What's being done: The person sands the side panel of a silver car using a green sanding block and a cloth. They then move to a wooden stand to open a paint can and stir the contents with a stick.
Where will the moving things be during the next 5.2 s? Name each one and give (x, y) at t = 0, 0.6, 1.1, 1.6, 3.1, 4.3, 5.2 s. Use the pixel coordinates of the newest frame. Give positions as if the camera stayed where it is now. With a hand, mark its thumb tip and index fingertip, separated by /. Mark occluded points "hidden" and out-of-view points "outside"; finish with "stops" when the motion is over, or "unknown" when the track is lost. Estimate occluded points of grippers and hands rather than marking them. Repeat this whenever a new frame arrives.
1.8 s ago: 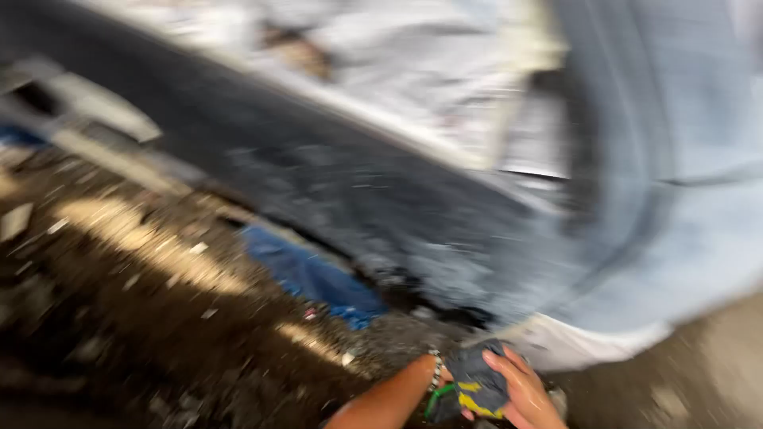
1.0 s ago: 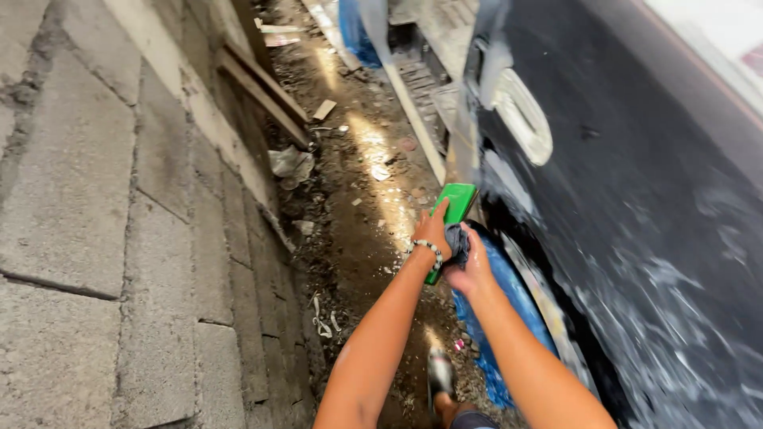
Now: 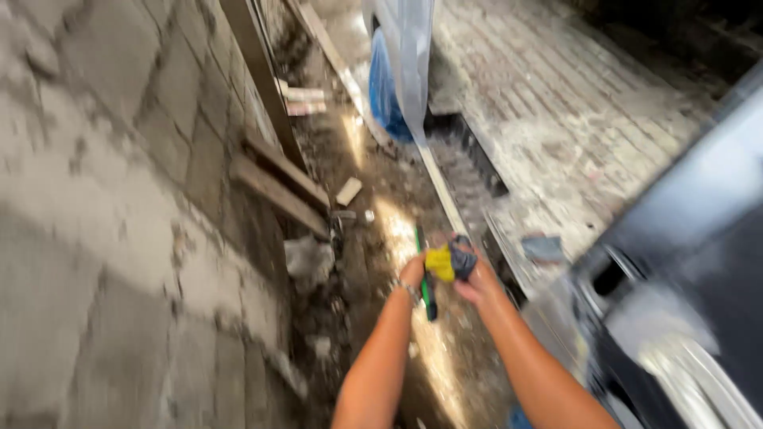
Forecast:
green sanding block: (426, 276) (385, 161) (381, 131) (365, 104) (397, 87) (403, 136) (397, 148)
gray and yellow cloth: (451, 261) (389, 142) (378, 95) (358, 69) (386, 35) hidden hidden
left hand: (427, 248)/(428, 254) (381, 143)/(388, 149) (376, 119)/(385, 122) (363, 92)/(371, 93) (397, 79)/(396, 87) (400, 129)/(402, 136) (396, 141)/(397, 148)
right hand: (456, 241)/(449, 238) (393, 126)/(392, 134) (369, 90)/(377, 94) (348, 74)/(357, 66) (381, 42)/(383, 40) (392, 95)/(394, 92) (400, 127)/(403, 125)

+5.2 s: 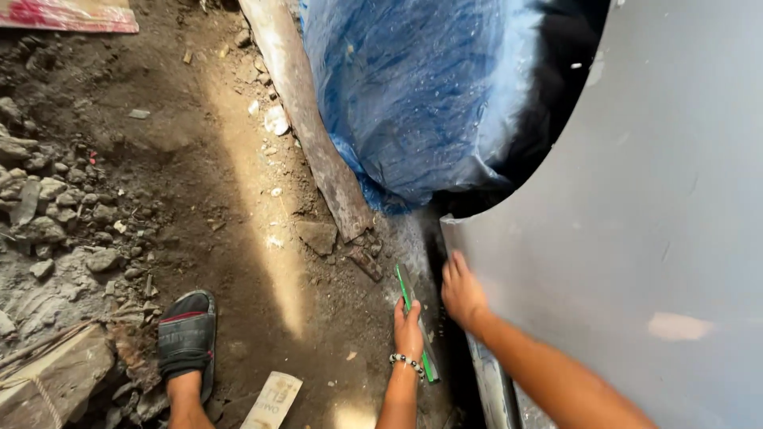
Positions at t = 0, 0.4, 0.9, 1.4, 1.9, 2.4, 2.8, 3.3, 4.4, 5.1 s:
green sanding block: (416, 323) (430, 315) (434, 317) (530, 288) (591, 281) (742, 230) outside outside (729, 27) outside
gray and yellow cloth: hidden hidden hidden outside (746, 131) hidden hidden hidden outside outside
left hand: (416, 301)/(405, 294) (427, 294)/(423, 285) (433, 296)/(429, 288) (531, 258)/(507, 242) (593, 244)/(530, 231) outside/(654, 160) outside outside outside outside
right hand: (446, 288)/(452, 268) (442, 300)/(446, 282) (451, 303)/(456, 286) outside outside/(760, 97) unknown

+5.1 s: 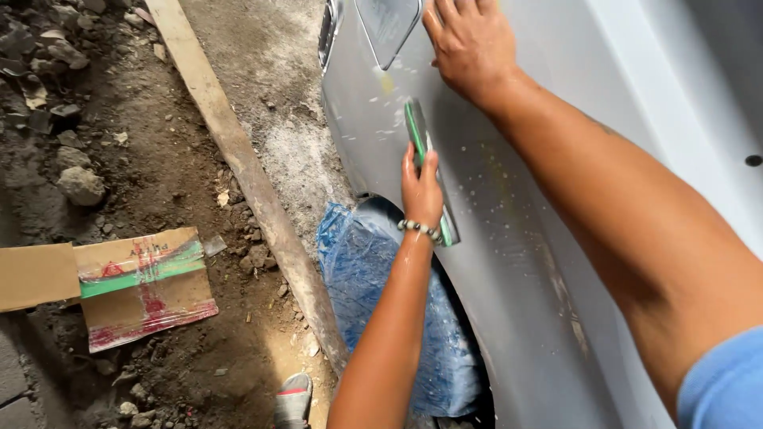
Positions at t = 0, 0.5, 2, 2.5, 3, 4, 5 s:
green sanding block: (432, 174) (444, 295) (429, 358) outside outside (415, 375) (389, 188)
gray and yellow cloth: (509, 289) (478, 205) hidden hidden outside outside hidden
left hand: (431, 153)/(414, 141) (444, 280)/(434, 265) (423, 343)/(417, 330) outside/(450, 417) outside/(451, 416) (423, 342)/(403, 334) (390, 168)/(370, 170)
right hand: (436, 47)/(442, 23) (455, 231)/(450, 207) (450, 319)/(451, 296) outside outside (490, 424)/(481, 423) (409, 134)/(402, 103)

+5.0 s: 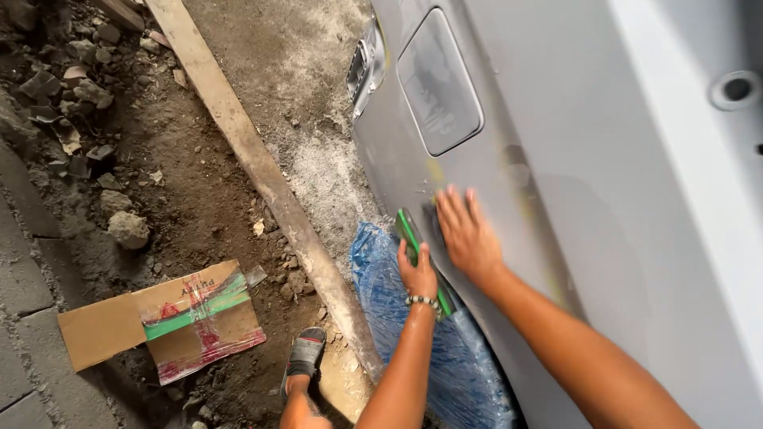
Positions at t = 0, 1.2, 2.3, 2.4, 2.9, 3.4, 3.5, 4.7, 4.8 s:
green sanding block: (426, 262) (405, 249) (410, 229) (413, 222) (411, 185) (408, 180) (406, 175) (385, 168) (383, 175)
gray and yellow cloth: hidden (408, 204) (450, 243) (448, 238) (440, 225) (429, 226) stops
left hand: (426, 244)/(405, 240) (399, 233)/(388, 231) (422, 200)/(403, 187) (423, 193)/(406, 182) (429, 168)/(397, 149) (426, 162)/(397, 144) (425, 159)/(396, 140) (424, 157)/(395, 126) (423, 157)/(394, 125)
right hand: (451, 236)/(443, 203) (411, 221)/(411, 201) (458, 259)/(453, 234) (453, 253)/(450, 228) (442, 241)/(442, 215) (437, 241)/(435, 209) (433, 239)/(434, 209) (432, 230)/(433, 213) (433, 230)/(434, 213)

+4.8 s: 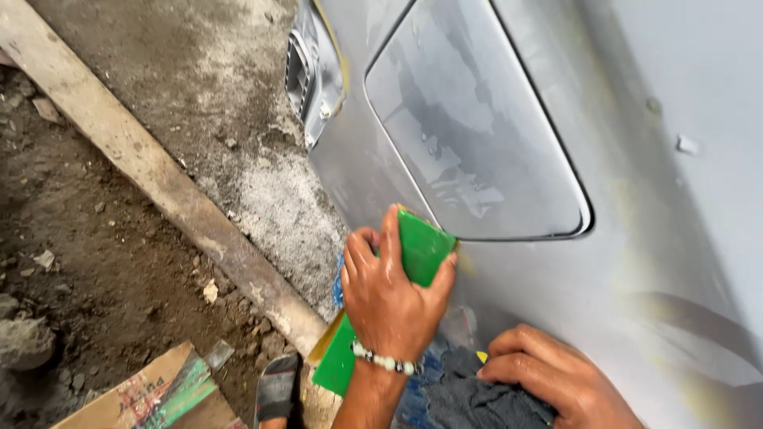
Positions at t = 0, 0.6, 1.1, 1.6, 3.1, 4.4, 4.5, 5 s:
green sanding block: (384, 300) (381, 289) (397, 293) (401, 279) (398, 283) (403, 342) (389, 348) (407, 335)
gray and yellow cloth: (483, 391) (480, 388) (480, 385) (482, 378) (479, 376) (426, 244) (387, 239) (365, 165)
left hand: (450, 251)/(387, 201) (448, 253)/(388, 201) (452, 253)/(390, 203) (456, 258)/(394, 205) (455, 252)/(388, 202) (384, 285)/(372, 264) (371, 294)/(362, 275) (367, 272)/(381, 266)
right hand: (500, 410)/(494, 371) (507, 416)/(490, 370) (496, 413)/(490, 366) (498, 405)/(491, 364) (496, 401)/(488, 362) (424, 261)/(408, 219) (403, 254)/(394, 218) (372, 179)/(365, 148)

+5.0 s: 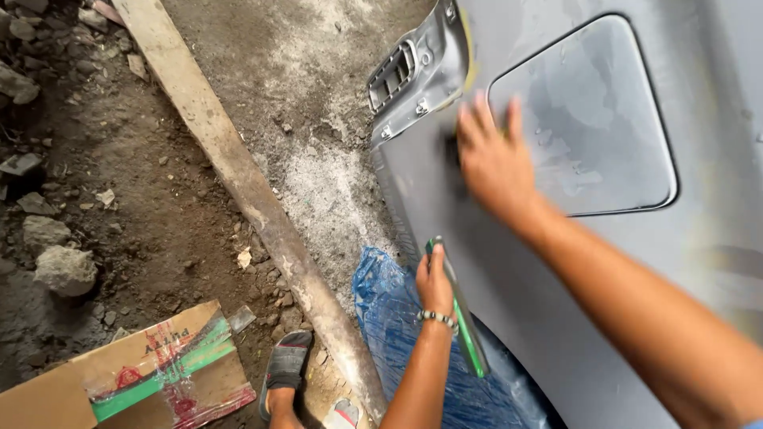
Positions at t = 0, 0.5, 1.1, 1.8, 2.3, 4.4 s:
green sanding block: (458, 307) (423, 305) (403, 301) (413, 338) (448, 365) hidden
gray and yellow cloth: (465, 153) (444, 256) (414, 217) (431, 256) (467, 381) outside
left hand: (432, 248)/(439, 248) (393, 257)/(409, 263) (385, 262)/(395, 270) (396, 296)/(406, 309) (442, 336)/(451, 347) unknown
right hand: (470, 164)/(468, 140) (446, 268)/(442, 247) (416, 224)/(414, 200) (433, 277)/(428, 263) (466, 374)/(462, 356) outside

